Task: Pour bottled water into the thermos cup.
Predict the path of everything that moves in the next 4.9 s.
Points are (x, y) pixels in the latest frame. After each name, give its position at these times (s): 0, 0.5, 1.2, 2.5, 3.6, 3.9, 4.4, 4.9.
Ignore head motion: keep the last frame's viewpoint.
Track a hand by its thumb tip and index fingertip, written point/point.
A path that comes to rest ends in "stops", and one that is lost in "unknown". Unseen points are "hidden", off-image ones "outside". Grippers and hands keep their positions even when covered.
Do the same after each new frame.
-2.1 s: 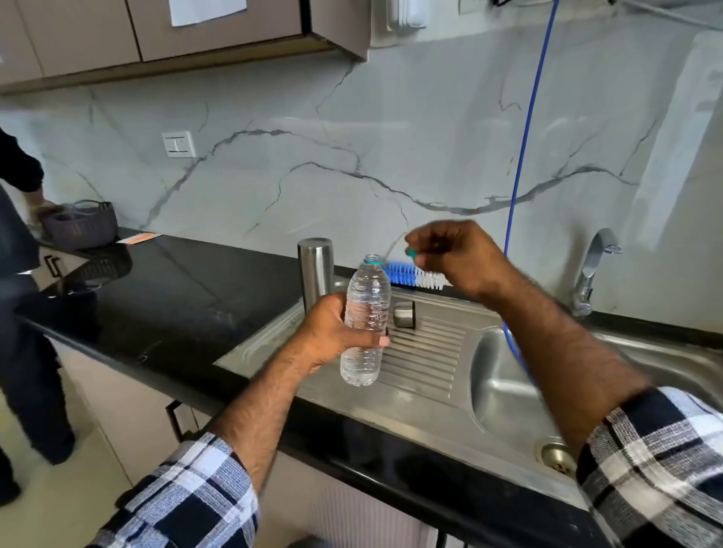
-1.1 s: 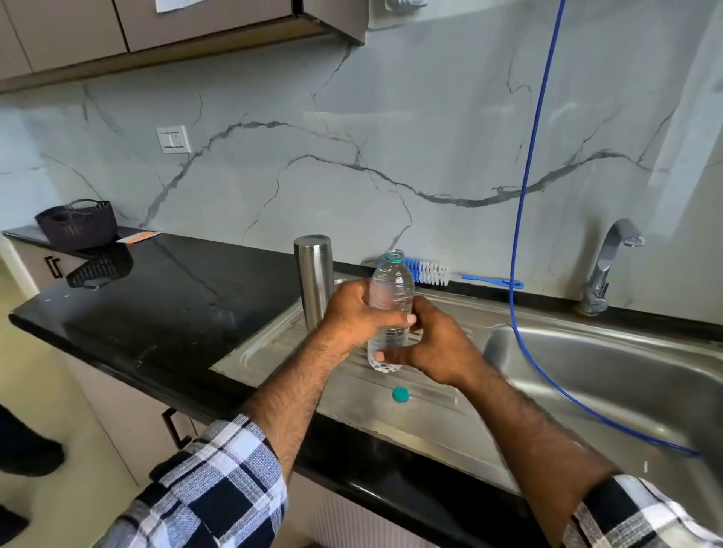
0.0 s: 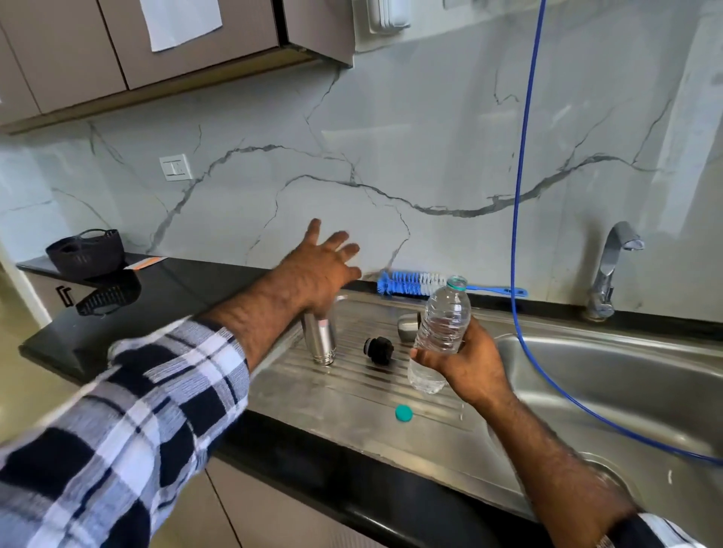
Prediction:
clear plastic water bottle: (439, 337) (451, 336) (569, 289) (712, 305) (721, 299) (721, 298) (717, 290) (715, 290)
steel thermos body: (319, 325) (323, 289) (469, 279) (639, 370) stops
left hand: (321, 321)/(355, 272) (321, 328)/(324, 307) (460, 308)/(442, 267) (637, 389)/(589, 337) (632, 392)/(585, 346) stops
right hand: (415, 358)/(435, 326) (428, 353)/(449, 324) (536, 300)/(567, 268) outside/(719, 275) outside/(703, 249) outside/(702, 246) outside/(700, 237) outside/(700, 235)

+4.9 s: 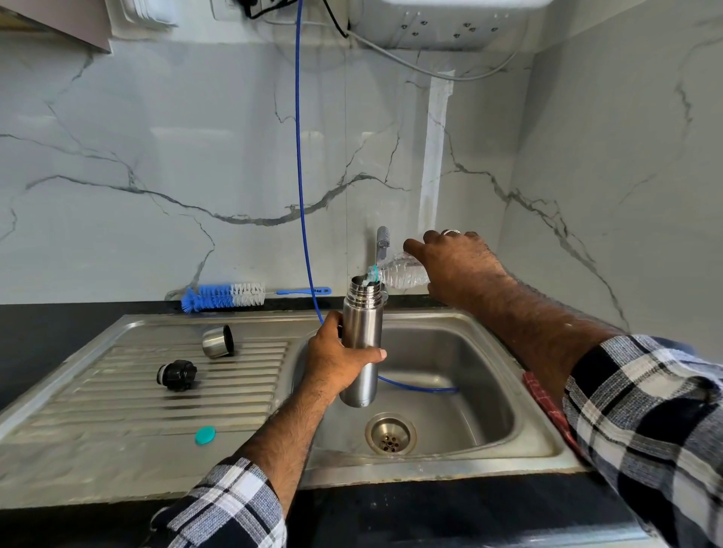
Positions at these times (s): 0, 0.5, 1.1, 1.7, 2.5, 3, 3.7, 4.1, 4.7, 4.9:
clear plastic water bottle: (417, 271) (417, 271) (411, 269) (403, 264) (402, 261) (400, 261) (395, 257) (390, 256) (373, 252) (369, 244)
steel thermos body: (361, 340) (361, 340) (355, 341) (350, 341) (350, 341) (350, 342) (349, 341) (348, 342) (346, 342) (335, 337)
left hand: (384, 354)/(354, 324) (383, 354)/(354, 324) (379, 354)/(348, 324) (374, 353)/(344, 325) (374, 354)/(343, 327) (373, 356)/(343, 328) (373, 355)/(343, 326) (373, 356)/(343, 327) (371, 356)/(340, 327) (361, 350)/(330, 321)
right hand: (431, 284)/(406, 234) (433, 283)/(405, 234) (426, 281)/(395, 231) (422, 270)/(389, 229) (420, 264)/(387, 228) (418, 262)/(385, 228) (417, 256)/(381, 222) (409, 253)/(375, 223) (393, 248)/(353, 222) (392, 239)/(358, 207)

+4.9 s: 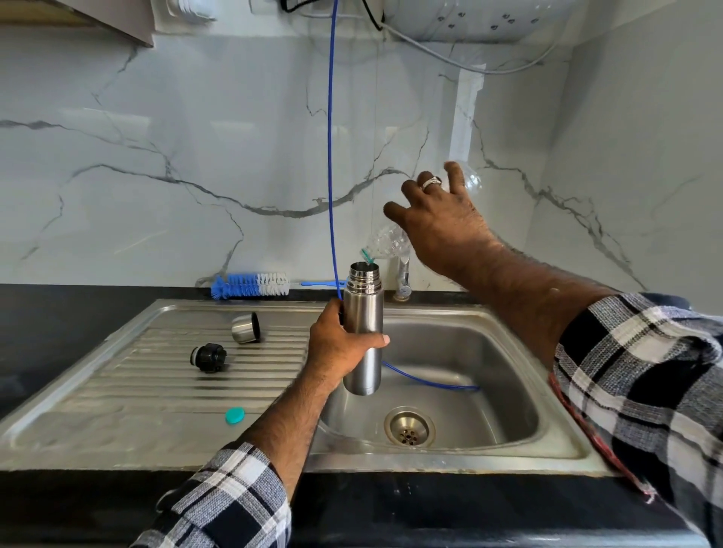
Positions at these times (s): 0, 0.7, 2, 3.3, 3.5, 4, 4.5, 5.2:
clear plastic water bottle: (400, 237) (205, 274) (224, 347) (254, 337) (281, 334) (293, 332) (257, 308) (206, 253)
teal bottle cap: (235, 416) (235, 416) (235, 416) (307, 263) (325, 278) (339, 285) (256, 241) (212, 206)
steel thermos body: (363, 328) (119, 297) (69, 361) stops
left hand: (387, 342)/(357, 312) (155, 309)/(104, 285) (195, 335)/(176, 335) (285, 319)/(269, 297) (314, 321)/(301, 291) (327, 324)/(313, 290) (270, 283)/(250, 269) (184, 274)/(162, 276)
right hand: (423, 233)/(390, 201) (189, 300)/(198, 266) (220, 368)/(235, 337) (311, 276)/(304, 259) (336, 284)/(328, 274) (335, 268)/(361, 292) (288, 267)/(286, 276) (198, 263)/(219, 258)

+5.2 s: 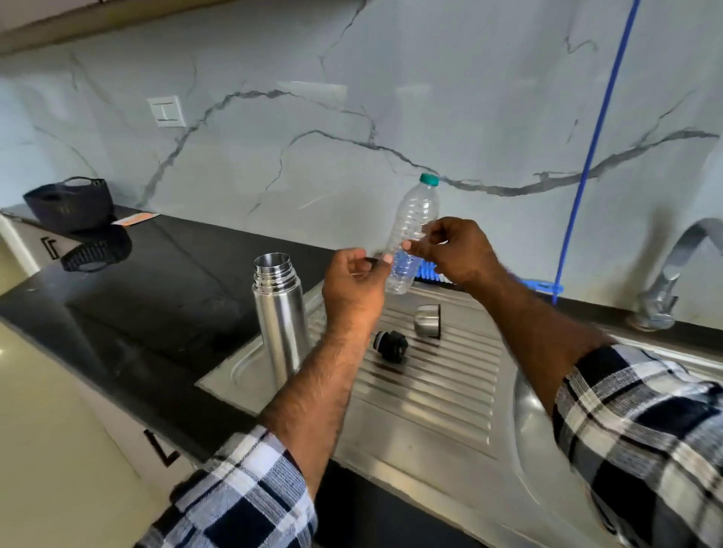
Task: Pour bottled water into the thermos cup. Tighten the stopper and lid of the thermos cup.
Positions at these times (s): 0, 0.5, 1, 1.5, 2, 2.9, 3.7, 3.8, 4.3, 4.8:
clear plastic water bottle: (411, 235) (360, 247) stops
teal bottle cap: (429, 180) (362, 209) (355, 213) stops
steel thermos body: (284, 325) (284, 325) (284, 325) (284, 325) (284, 325) (314, 318) (661, 382) (667, 388) (659, 388) (661, 381)
black thermos stopper: (391, 346) (391, 346) (391, 346) (391, 346) (387, 342) (419, 281) outside outside outside (722, 267)
left hand: (388, 256)/(366, 255) (351, 280)/(343, 277) (351, 281)/(344, 279) (375, 283)/(371, 281) (356, 333)/(351, 337) (342, 315)/(306, 306) outside/(669, 362) outside/(675, 368) outside/(669, 360) outside/(667, 347)
right hand: (401, 245)/(421, 240) (355, 256)/(372, 248) (351, 258)/(370, 247) (391, 281)/(388, 272) (385, 358)/(391, 335) (417, 300)/(425, 273) outside outside outside/(710, 247) (699, 286)/outside

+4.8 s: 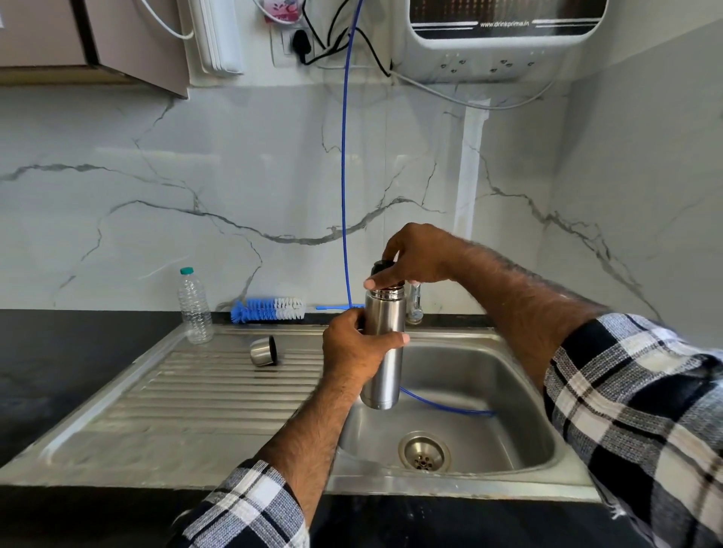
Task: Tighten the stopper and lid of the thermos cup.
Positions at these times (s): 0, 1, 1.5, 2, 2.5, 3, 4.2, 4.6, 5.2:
steel thermos body: (383, 342) (368, 335) (375, 335) (381, 343) (320, 316) (209, 340) (337, 316) (339, 328) (343, 328)
black thermos stopper: (383, 271) (364, 266) (377, 261) (384, 259) (333, 264) (202, 279) (330, 249) (335, 259) hidden
steel thermos cup lid: (263, 351) (263, 351) (263, 351) (263, 351) (263, 351) (260, 352) (400, 314) (381, 253) (341, 255)
left hand: (408, 336)/(379, 321) (390, 326)/(363, 313) (396, 329)/(372, 313) (394, 337)/(380, 316) (347, 319)/(324, 328) (228, 324)/(202, 320) (357, 305)/(334, 296) (359, 319)/(334, 304) (365, 316)/(340, 302)
right hand: (365, 281)/(388, 267) (365, 268)/(372, 229) (363, 268)/(363, 255) (356, 272)/(365, 279) (294, 252)/(327, 286) (255, 351)/(260, 329) (392, 309)/(411, 313) (377, 242)/(386, 248) (326, 260)/(339, 237)

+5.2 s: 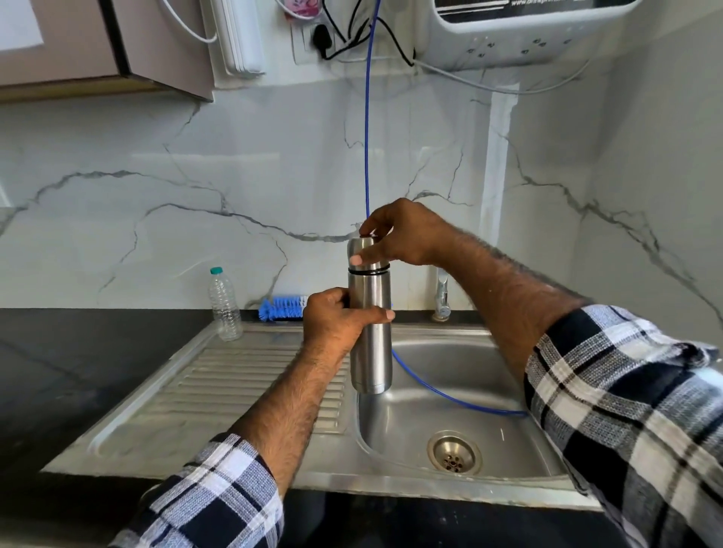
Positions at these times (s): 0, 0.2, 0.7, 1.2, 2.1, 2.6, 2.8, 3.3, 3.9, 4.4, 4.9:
steel thermos body: (371, 327) (368, 328) (375, 327) (393, 336) (398, 332) (398, 337) (396, 343) (389, 335) (383, 333) (381, 336) (346, 334)
steel thermos cup lid: (367, 253) (361, 255) (368, 255) (394, 262) (401, 265) (396, 274) (399, 279) (385, 269) (382, 268) (376, 266) (335, 266)
left hand: (393, 315)/(367, 300) (392, 315)/(365, 303) (398, 313)/(373, 303) (406, 330)/(392, 307) (420, 323)/(398, 311) (420, 331)/(396, 322) (420, 337)/(394, 328) (409, 324)/(384, 312) (403, 324)/(381, 309) (391, 331)/(379, 309) (364, 320)/(343, 313)
right hand: (352, 258)/(364, 235) (336, 257)/(373, 238) (343, 265)/(374, 239) (401, 265)/(390, 244) (374, 283)/(412, 258) (375, 287)/(394, 265) (381, 277)/(412, 271) (379, 282)/(382, 256) (366, 258)/(384, 253) (362, 280)/(360, 257) (312, 267)/(335, 261)

